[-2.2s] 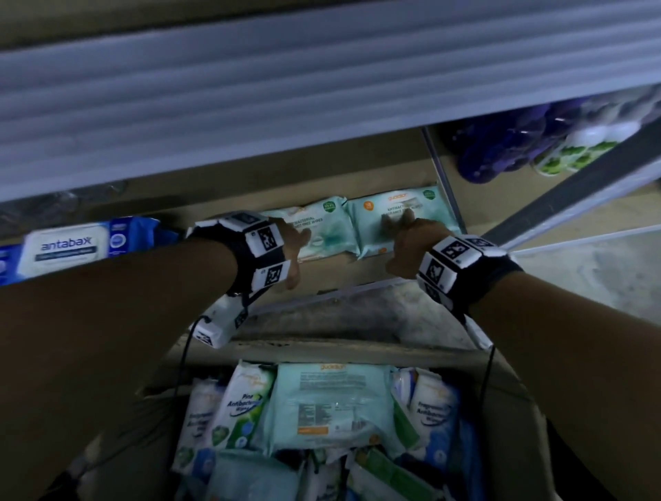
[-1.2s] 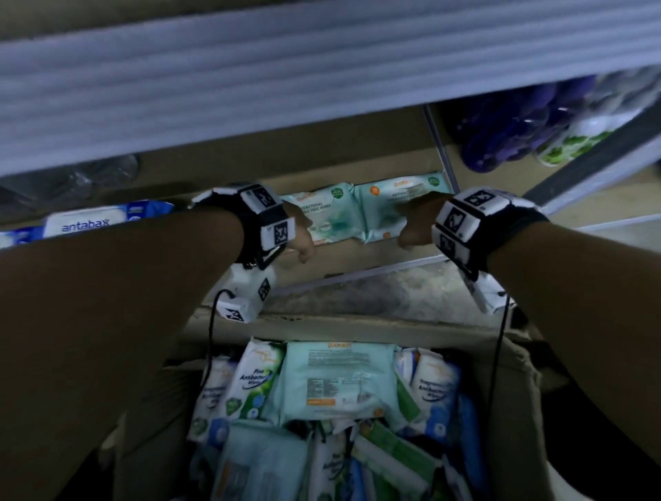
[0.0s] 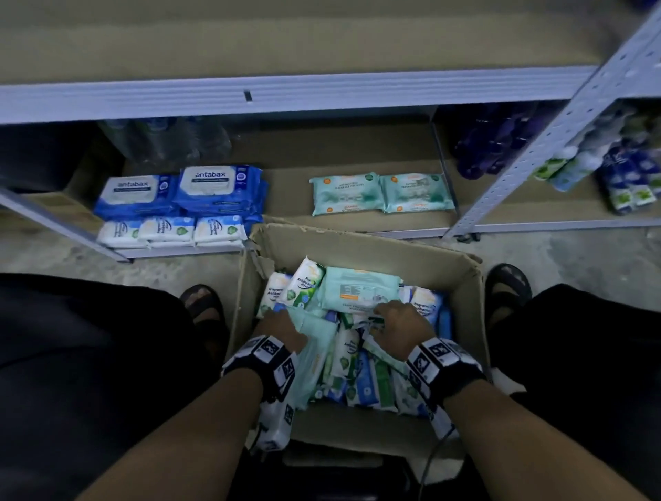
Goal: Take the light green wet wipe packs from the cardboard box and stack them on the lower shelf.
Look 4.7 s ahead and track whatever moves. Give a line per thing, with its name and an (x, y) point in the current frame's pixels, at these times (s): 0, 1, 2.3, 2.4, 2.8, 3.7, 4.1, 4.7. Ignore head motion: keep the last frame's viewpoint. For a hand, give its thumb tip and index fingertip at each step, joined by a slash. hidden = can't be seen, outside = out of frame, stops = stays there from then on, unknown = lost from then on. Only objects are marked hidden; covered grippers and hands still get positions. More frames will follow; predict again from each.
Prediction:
light green wet wipe pack: (308, 351) (308, 354) (333, 340) (335, 341) (339, 338) (328, 315) (318, 317) (320, 320)
light green wet wipe pack: (359, 290) (353, 307) (376, 329) (376, 330) (407, 322) (403, 318) (395, 326) (393, 343)
left hand: (303, 334)/(287, 317) (297, 340)/(279, 322) (335, 376)/(322, 326) (337, 379)/(322, 324) (337, 380)/(323, 320) (331, 346)/(310, 301) (317, 351)/(300, 303) (315, 356)/(301, 307)
right hand: (371, 326)/(375, 309) (367, 314)/(366, 303) (363, 351)/(391, 317) (365, 359)/(391, 316) (413, 327)/(426, 301) (426, 316)/(425, 306) (409, 333)/(410, 317) (394, 347)/(397, 310)

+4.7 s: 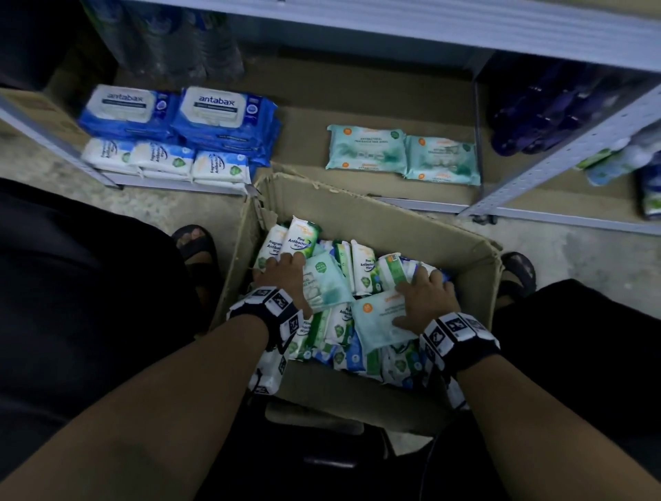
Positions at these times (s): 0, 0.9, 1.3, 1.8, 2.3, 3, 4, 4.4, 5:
light green wet wipe pack: (318, 282) (332, 262) (362, 192) (370, 149) (364, 145) (362, 143) (368, 139) stops
light green wet wipe pack: (390, 317) (398, 307) (448, 238) (449, 161) (436, 153) (448, 150) stops
light green wet wipe pack: hidden hidden (294, 284) (294, 284) (294, 284) (294, 284) (294, 284) (294, 284) (307, 276)
left hand: (309, 319)/(301, 267) (331, 296)/(326, 250) (366, 227)/(369, 168) (375, 159)/(376, 115) (368, 149)/(375, 112) (385, 164)/(382, 124) (378, 148)/(377, 125) (346, 185)/(347, 163) (306, 299)/(291, 285)
right hand: (391, 321)/(400, 284) (410, 343)/(417, 295) (469, 279)/(470, 220) (474, 182)/(484, 139) (459, 159)/(465, 121) (450, 176)/(441, 144) (442, 188)/(439, 166) (447, 224)/(439, 212) (386, 323)/(387, 314)

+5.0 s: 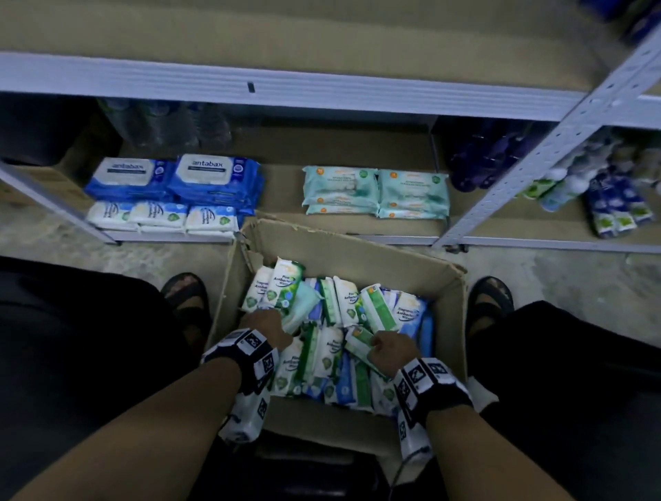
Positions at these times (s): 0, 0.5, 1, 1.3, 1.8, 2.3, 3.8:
light green wet wipe pack: (294, 312) (297, 309) (297, 307) (299, 319) (307, 325) (292, 320) (344, 232)
left hand: (292, 333)/(278, 320) (289, 325)/(273, 313) (288, 317)/(277, 317) (293, 318)/(292, 322) (300, 318)/(294, 323) (294, 323)/(269, 312) (348, 262)/(336, 202)
right hand: (369, 350)/(371, 342) (376, 349)/(380, 340) (382, 360)/(384, 343) (381, 357)/(385, 351) (388, 356)/(392, 347) (387, 354)/(386, 343) (419, 273)/(410, 262)

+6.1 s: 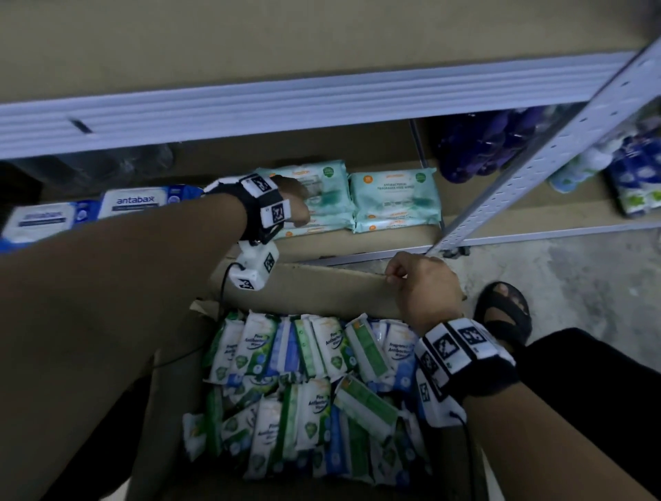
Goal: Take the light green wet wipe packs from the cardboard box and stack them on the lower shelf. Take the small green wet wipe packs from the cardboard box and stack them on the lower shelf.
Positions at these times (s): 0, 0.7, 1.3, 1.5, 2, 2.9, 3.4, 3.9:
open cardboard box: (315, 390) (320, 400) (319, 394) (323, 401) (318, 422) (321, 406) stops
small green and white wipe pack: (308, 347) (308, 347) (308, 347) (308, 347) (308, 347) (308, 347) (298, 369) (283, 366)
small green and white wipe pack: (332, 345) (332, 345) (332, 345) (332, 345) (332, 345) (332, 345) (322, 369) (327, 377)
left hand: (298, 211)/(302, 214) (203, 338)/(193, 295) (164, 404)/(164, 357) (159, 407)/(164, 373) (173, 403)/(152, 346) (299, 375)/(290, 374) (310, 373)/(294, 394) (273, 359)/(273, 372)
right hand: (393, 279)/(392, 279) (445, 368)/(470, 316) (458, 405)/(462, 377) (469, 416)/(470, 382) (469, 403)/(481, 390) (342, 380)/(347, 358) (321, 387)/(342, 381) (316, 398)/(335, 376)

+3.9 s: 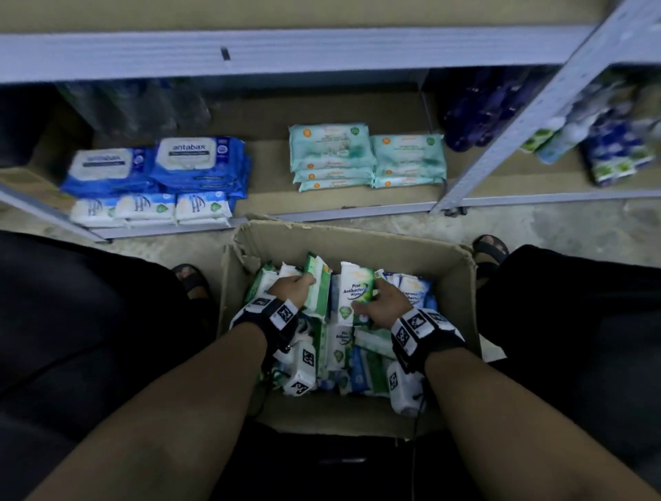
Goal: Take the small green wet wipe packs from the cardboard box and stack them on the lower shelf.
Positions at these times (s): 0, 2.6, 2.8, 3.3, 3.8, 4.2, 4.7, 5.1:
small green and white wipe pack: (317, 286) (356, 194) (356, 194) (385, 194) (389, 189) (382, 190) stops
small green and white wipe pack: (354, 292) (390, 192) (389, 191) (421, 189) stops
left hand: (313, 274)/(309, 290) (356, 202)/(352, 185) (355, 197)/(351, 189) (384, 192)/(376, 189) (391, 180)/(382, 178) (368, 182)/(359, 185) (329, 283)/(318, 290) (345, 330)/(320, 326)
right hand: (347, 304)/(361, 292) (405, 189)/(409, 185) (406, 188)/(399, 185) (428, 203)/(429, 202) (432, 188)/(431, 181) (414, 209)/(408, 200) (383, 287)/(383, 282) (384, 307)/(392, 286)

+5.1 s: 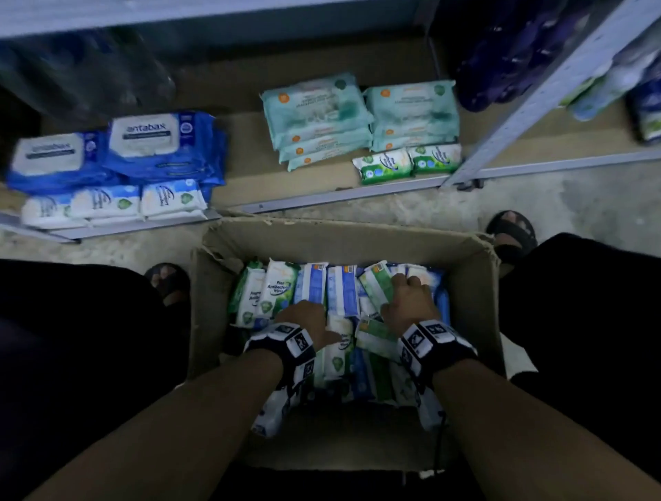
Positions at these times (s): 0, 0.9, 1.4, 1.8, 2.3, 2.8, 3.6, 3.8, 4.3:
small green and white wipe pack: (337, 348) (324, 306) (320, 302) (329, 238) (339, 165) (336, 169) (342, 174) (342, 173) (336, 168)
small green and white wipe pack: (379, 286) (377, 285) (390, 292) (404, 242) (435, 146) (411, 156) (439, 150) (438, 150) (427, 146)
left hand: (343, 335)/(315, 331) (322, 290)/(316, 294) (340, 338)/(315, 298) (344, 271)/(324, 225) (349, 184)/(344, 141) (342, 177)/(342, 144) (340, 178)/(346, 164) (340, 179)/(346, 163) (332, 164)/(334, 150)
right hand: (387, 306)/(397, 279) (364, 293)/(394, 282) (372, 317)/(418, 293) (423, 228)/(436, 214) (441, 137)/(460, 112) (424, 154)/(432, 150) (428, 163)/(439, 154) (427, 163)/(440, 151) (418, 153)/(423, 137)

